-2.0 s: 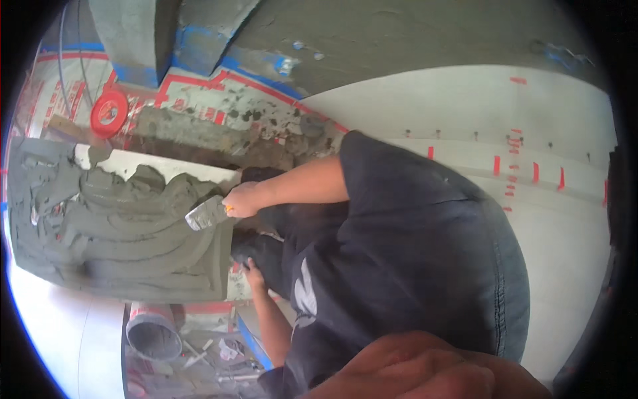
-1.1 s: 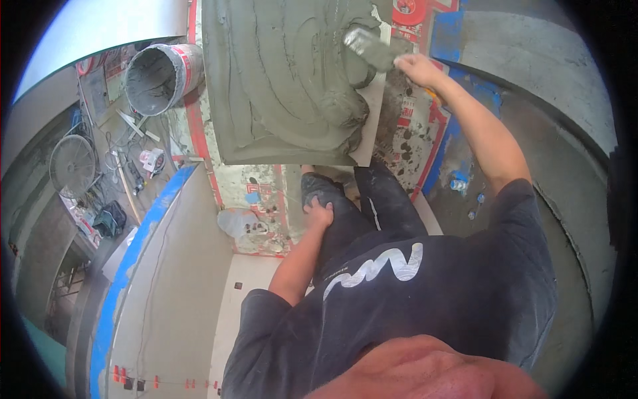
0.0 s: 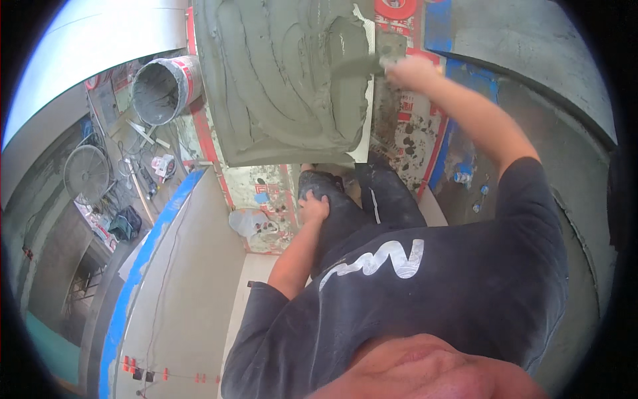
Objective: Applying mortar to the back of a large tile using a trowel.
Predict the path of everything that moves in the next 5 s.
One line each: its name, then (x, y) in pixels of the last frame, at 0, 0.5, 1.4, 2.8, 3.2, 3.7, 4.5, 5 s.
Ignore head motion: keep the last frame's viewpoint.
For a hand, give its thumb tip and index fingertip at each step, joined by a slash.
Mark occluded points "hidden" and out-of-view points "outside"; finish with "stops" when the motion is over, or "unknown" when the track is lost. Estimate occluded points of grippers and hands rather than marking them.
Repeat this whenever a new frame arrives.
steel trowel with orange handle: (371, 66) (385, 60) (397, 20) (349, 29) (367, 119) (335, 162) (343, 115) (379, 112)
left hand: (325, 198)/(307, 190) (328, 198)/(310, 191) (337, 208)/(320, 200) (331, 200)/(317, 191) (312, 197)/(300, 187) (304, 209)/(294, 198) stops
right hand: (393, 75)/(390, 64) (407, 67)/(402, 59) (407, 43)/(408, 30) (356, 31)/(364, 37) (382, 132)/(391, 123) (337, 169)/(326, 175) (350, 128)/(349, 130) (373, 122)/(382, 120)

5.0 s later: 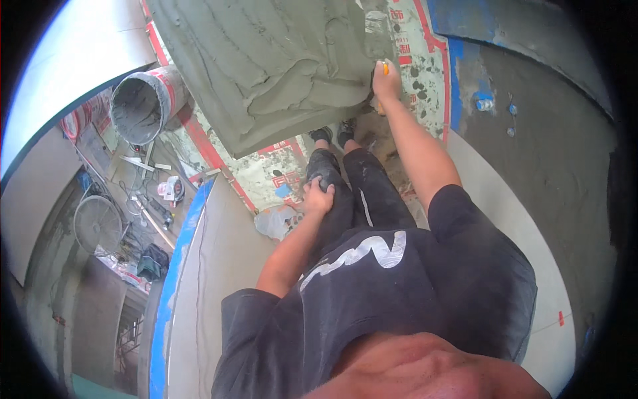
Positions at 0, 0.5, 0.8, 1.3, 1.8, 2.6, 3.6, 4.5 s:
steel trowel with orange handle: (382, 52) (402, 87) (381, 116) (387, 132) (293, 147) (338, 108) (305, 131) (372, 54)
left hand: (332, 187)/(318, 177) (333, 190)/(319, 180) (331, 189)/(316, 178) (310, 190)/(295, 179) (267, 196)/(255, 186) (260, 203)/(252, 192) (270, 214)/(259, 204) (299, 200)/(289, 188)
right hand: (380, 62)/(387, 60) (396, 108)/(404, 101) (391, 137)/(391, 129) (401, 140)/(393, 146) (300, 159)/(301, 157) (331, 126)/(339, 122) (315, 155)/(316, 143) (383, 60)/(376, 64)

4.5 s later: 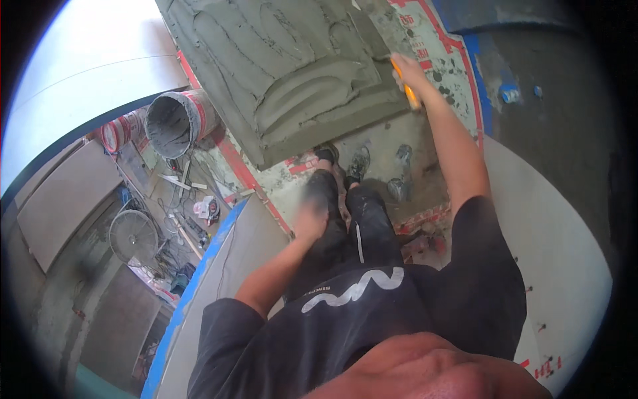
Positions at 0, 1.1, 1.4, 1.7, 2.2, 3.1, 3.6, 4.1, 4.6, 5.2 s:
steel trowel with orange handle: (384, 54) outside outside outside outside outside (270, 98) (328, 3) (301, 40) (258, 27)
left hand: (326, 213)/(316, 201) (337, 189)/(327, 182) (335, 177)/(324, 173) (337, 174)/(328, 173) unknown
right hand: (394, 57)/(391, 64) (306, 16)/outside outside outside outside outside (299, 78)/(281, 78) (351, 10)/(361, 20) (315, 37)/(340, 49) (277, 15)/(301, 12)

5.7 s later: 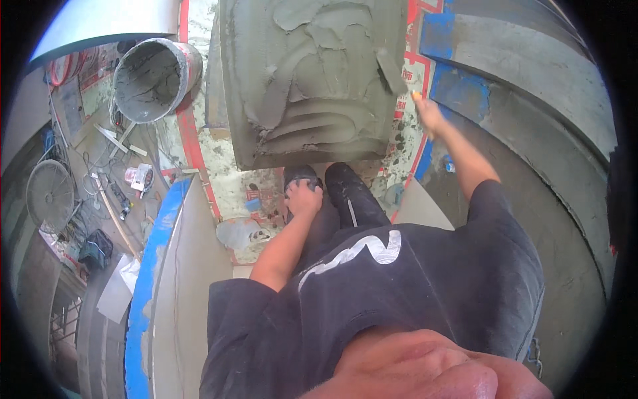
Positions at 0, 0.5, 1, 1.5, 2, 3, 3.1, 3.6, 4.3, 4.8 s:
steel trowel with orange handle: (397, 80) (309, 119) (321, 140) (317, 109) (368, 98) (292, 164) (294, 169) (263, 178) (235, 155) (369, 133)
left hand: (316, 191)/(304, 184) (315, 195)/(304, 187) (318, 196)/(307, 189) (319, 196)/(307, 190) (315, 197)/(304, 190) (316, 200)/(306, 194) (315, 201)/(306, 195) (317, 204)/(308, 199) (315, 198)/(305, 193) (309, 201)/(299, 194)
right hand: (411, 94)/(411, 107) (330, 138)/(326, 151) (350, 161)/(356, 162) (333, 126)/(347, 119) (389, 105)/(389, 123) (312, 163)/(326, 175) (315, 175)/(329, 178) (288, 184)/(299, 186) (249, 156)/(266, 162) (379, 154)/(385, 157)

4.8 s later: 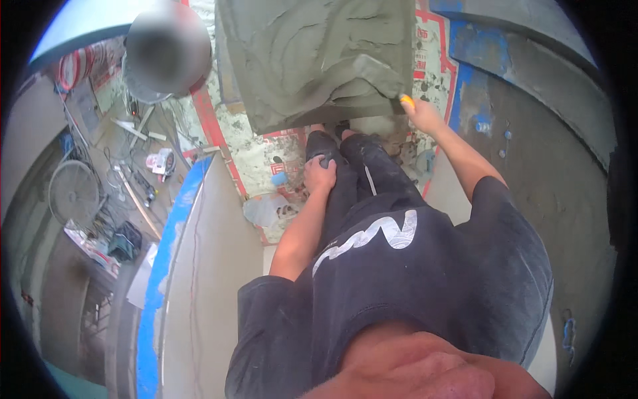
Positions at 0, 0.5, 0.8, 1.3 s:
steel trowel with orange handle: (389, 84) (392, 125) (332, 122) (411, 120)
left hand: (332, 162)/(322, 157) (315, 168)/(303, 161) (303, 198)/(285, 186) (279, 200)/(269, 188)
right hand: (402, 105)/(410, 110) (403, 134)/(397, 150) (348, 141)/(335, 152) (407, 127)/(392, 136)

